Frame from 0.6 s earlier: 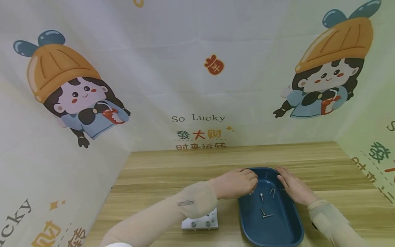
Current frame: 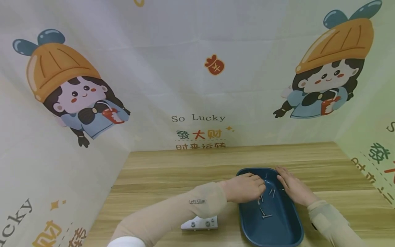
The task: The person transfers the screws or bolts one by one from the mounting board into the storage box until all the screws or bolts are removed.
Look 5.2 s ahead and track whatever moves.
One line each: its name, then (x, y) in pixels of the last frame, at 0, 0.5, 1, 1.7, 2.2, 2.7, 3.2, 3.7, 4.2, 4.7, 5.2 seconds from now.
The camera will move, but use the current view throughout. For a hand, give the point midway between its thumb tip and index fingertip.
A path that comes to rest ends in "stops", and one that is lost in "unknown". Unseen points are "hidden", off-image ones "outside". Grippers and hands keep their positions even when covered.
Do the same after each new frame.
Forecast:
long silver screw: (259, 202) (250, 199) stops
left hand: (252, 188) (248, 189) (233, 178) (196, 183) (182, 201) (181, 208) (181, 204) (189, 189) (217, 182) (238, 185) (248, 188)

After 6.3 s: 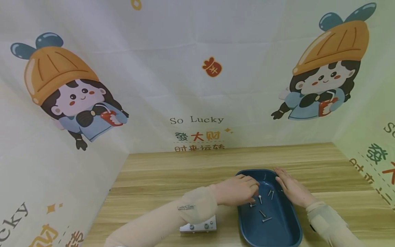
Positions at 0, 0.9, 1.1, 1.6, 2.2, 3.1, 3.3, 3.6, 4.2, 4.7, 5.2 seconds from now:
thick silver bolt: (206, 216) (206, 216) (206, 216) (206, 216) (205, 216) (217, 198) (227, 197) (238, 191) (249, 192) (254, 201) (258, 211)
left hand: (246, 192) (202, 195) (200, 202) (201, 209) (200, 208) (212, 192) (220, 189) (230, 185) (242, 184) (250, 186) (251, 188)

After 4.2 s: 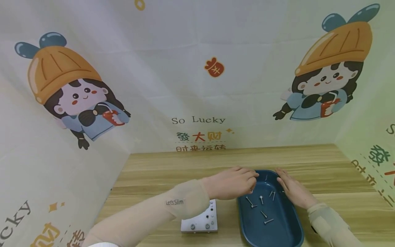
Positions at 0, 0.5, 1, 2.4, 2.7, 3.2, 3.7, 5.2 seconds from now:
thick silver bolt: (251, 192) (255, 202) (260, 211) stops
silver screw: (212, 222) (212, 222) (212, 222) (212, 222) (212, 222) (212, 221) hidden (218, 199)
left hand: (243, 184) (251, 186) (252, 189) (210, 192) (207, 201) (208, 212) (207, 213) (213, 192)

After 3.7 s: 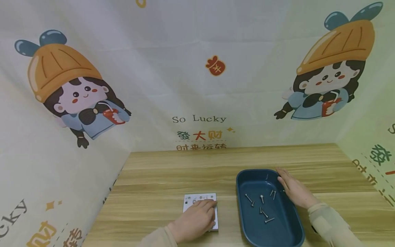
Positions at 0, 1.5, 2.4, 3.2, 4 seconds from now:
silver screw: hidden (219, 198) (244, 180) (261, 194) (276, 233)
left hand: (207, 212) (213, 191) (235, 175) (251, 186) (241, 182)

